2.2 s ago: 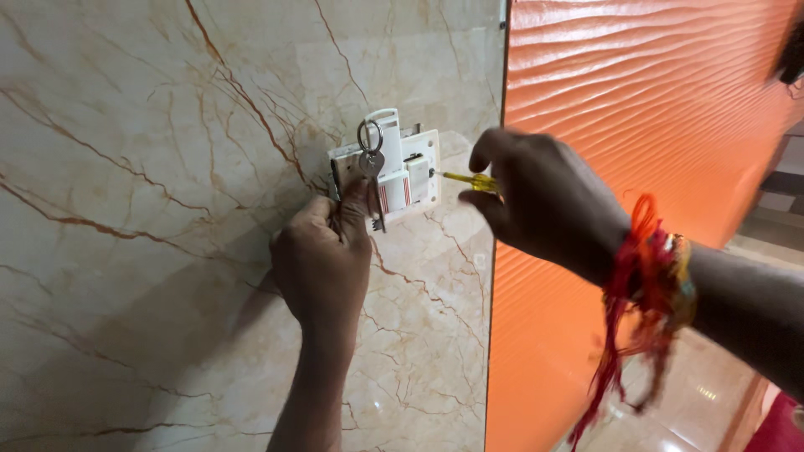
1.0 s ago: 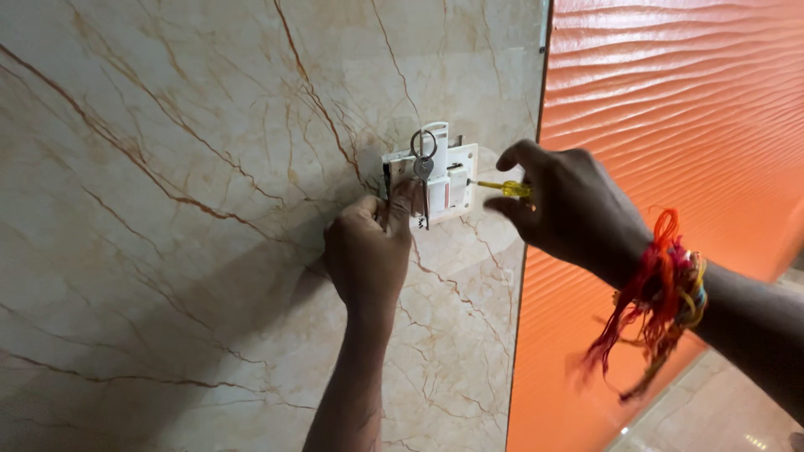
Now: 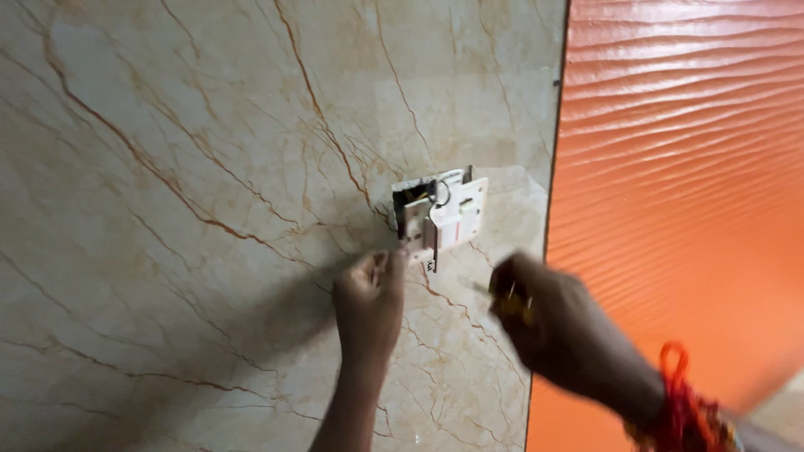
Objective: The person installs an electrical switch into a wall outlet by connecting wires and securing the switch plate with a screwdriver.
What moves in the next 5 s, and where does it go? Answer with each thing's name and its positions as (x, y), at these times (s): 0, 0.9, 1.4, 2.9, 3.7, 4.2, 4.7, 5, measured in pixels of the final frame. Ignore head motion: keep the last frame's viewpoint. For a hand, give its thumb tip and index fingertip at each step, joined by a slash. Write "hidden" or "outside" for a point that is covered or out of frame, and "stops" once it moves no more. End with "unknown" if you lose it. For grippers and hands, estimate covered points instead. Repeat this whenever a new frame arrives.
white switch plate with key tag: (445, 220) (446, 219) (448, 221) (434, 221) (423, 220) (430, 216) stops
yellow screwdriver: (507, 303) (470, 274) (455, 277) (549, 233) (494, 269) (465, 261) (449, 265) (446, 266)
left hand: (405, 246)/(397, 273) (373, 252)/(382, 239) (406, 246)/(406, 236) (403, 246)/(394, 250) (394, 240)/(384, 248) (398, 238)/(390, 245) stops
right hand: (482, 308)/(497, 292) (447, 272)/(450, 260) (442, 268)/(440, 254) (517, 252)/(513, 233) (491, 285)/(488, 262) (459, 276)/(460, 251) (441, 273)/(438, 246) (439, 271)/(438, 246)

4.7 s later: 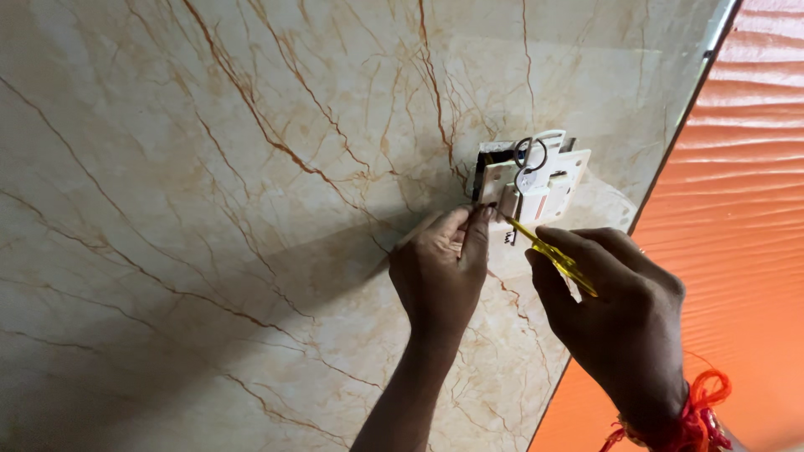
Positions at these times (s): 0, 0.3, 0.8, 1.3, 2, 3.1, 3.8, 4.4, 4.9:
yellow screwdriver: (548, 251) (544, 251) (535, 240) (532, 242) (548, 247) (555, 246) (542, 218) (526, 220) (543, 231)
left hand: (483, 210)/(474, 210) (480, 209)/(471, 211) (479, 214)/(470, 213) (479, 215)/(466, 217) (488, 221)/(475, 217) (503, 232)/(521, 155) (495, 231)/(519, 153) stops
right hand: (534, 257)/(541, 225) (532, 254)/(541, 225) (522, 249)/(530, 226) (510, 244)/(525, 232) (514, 253)/(541, 226) (533, 240)/(564, 268) (525, 223)/(565, 242) (518, 222)/(560, 241) (523, 233)/(557, 232)

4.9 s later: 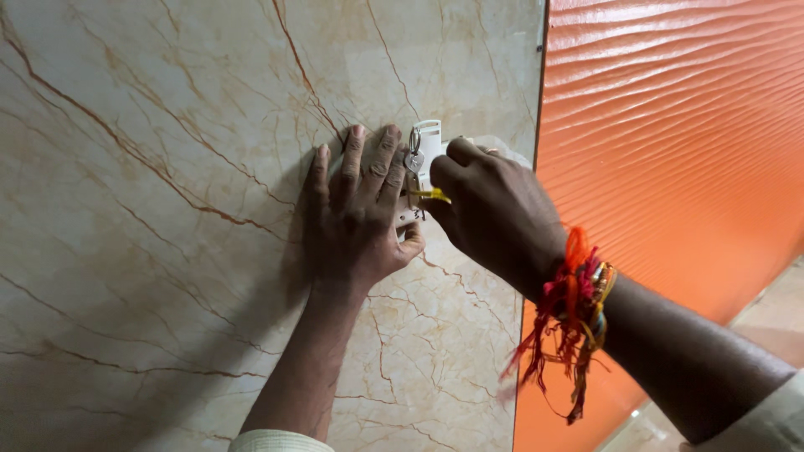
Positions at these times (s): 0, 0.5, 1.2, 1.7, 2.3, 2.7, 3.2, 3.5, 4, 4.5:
yellow screwdriver: (435, 195) (438, 199) (525, 190) (494, 183) (511, 182) (495, 173) (500, 178) (497, 172) (491, 173) (484, 171)
right hand: (419, 200)/(447, 193) (421, 204)/(447, 204) (500, 199)/(516, 182) (473, 187)/(486, 172) (492, 191)/(502, 170) (484, 186)/(501, 184) (480, 185)/(502, 188) (485, 188)/(517, 187) (476, 191)/(501, 167) (477, 178)/(517, 188)

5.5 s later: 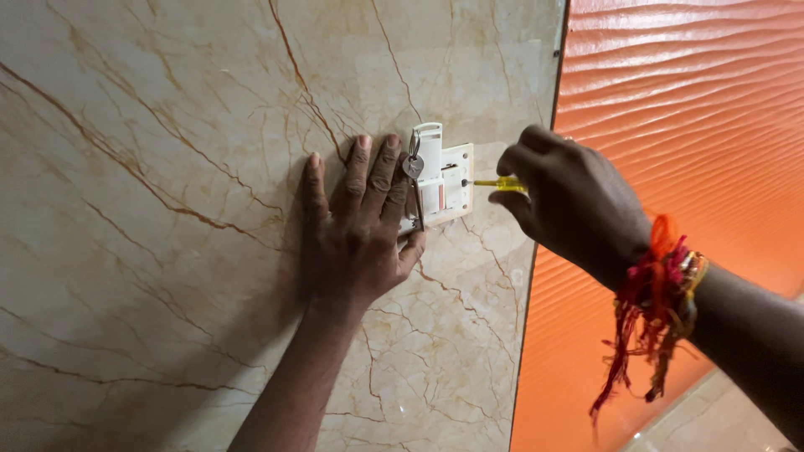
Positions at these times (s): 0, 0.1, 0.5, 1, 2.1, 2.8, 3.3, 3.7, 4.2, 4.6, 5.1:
yellow screwdriver: (505, 183) (503, 179) (494, 185) (512, 188) (504, 197) (495, 197) (497, 191) (451, 216) (443, 215) (428, 211) (432, 211)
left hand: (421, 227)/(404, 161) (420, 224)/(406, 159) (418, 225)/(405, 167) (423, 232)/(397, 160) (425, 225)/(389, 165) (428, 223)/(392, 163) (420, 230)/(386, 160) (417, 243)/(389, 170) (421, 240)/(392, 172) stops
right hand: (475, 199)/(505, 173) (480, 194)/(513, 180) (490, 192)/(533, 205) (490, 200)/(516, 196) (493, 207)/(512, 205) (489, 208)/(513, 215) (486, 192)/(505, 209) (443, 238)/(458, 225) (434, 234)/(444, 216) (427, 222)/(467, 229) (429, 228)/(454, 224)

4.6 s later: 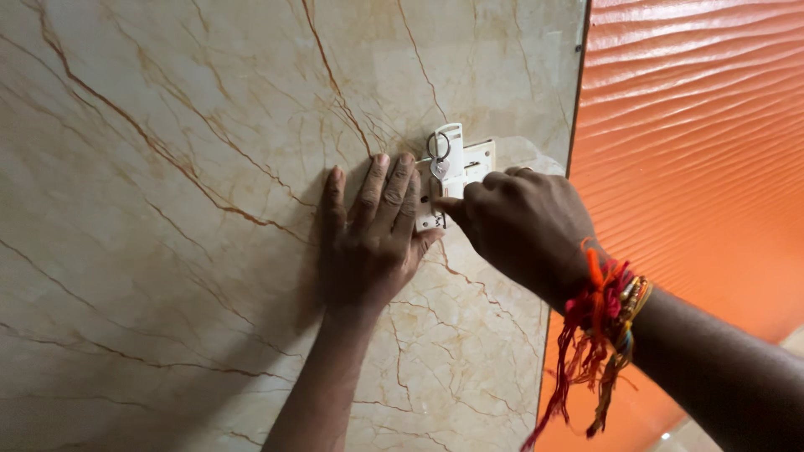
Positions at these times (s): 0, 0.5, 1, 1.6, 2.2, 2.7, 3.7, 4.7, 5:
yellow screwdriver: (447, 205) (451, 205) (451, 206) (453, 206) (458, 209) (443, 202) (530, 190) (519, 189) (502, 212)
left hand: (440, 231)/(414, 168) (440, 228)/(414, 168) (439, 228)/(414, 167) (438, 229)/(415, 167) (443, 229)/(414, 166) (439, 232)/(418, 170) (434, 227)/(426, 185) (440, 232)/(420, 173) (439, 224)/(420, 187)
right hand: (446, 216)/(486, 223) (448, 222)/(473, 218) (449, 213)/(464, 201) (459, 216)/(483, 224) (459, 215)/(477, 218) (451, 218)/(466, 215) (509, 196)/(526, 183) (517, 197)/(543, 204) (489, 227)/(501, 210)

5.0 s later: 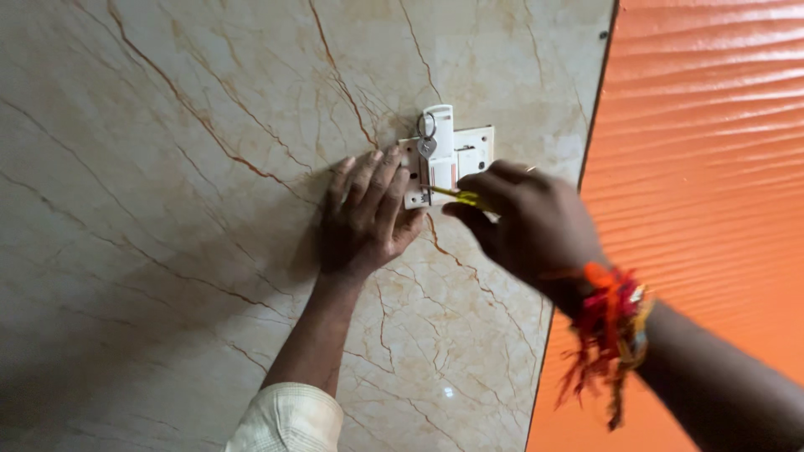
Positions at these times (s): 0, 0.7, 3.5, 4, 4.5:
white switch plate with key tag: (447, 167) (446, 161) (465, 164) (470, 165) (475, 168)
yellow screwdriver: (464, 196) (451, 184) hidden hidden hidden
left hand: (420, 205)/(401, 169) (423, 203)/(406, 174) (492, 194)/(446, 137) (490, 208)/(457, 146) (481, 293)/(472, 298)
right hand: (449, 208)/(464, 194) (445, 203)/(440, 192) unknown

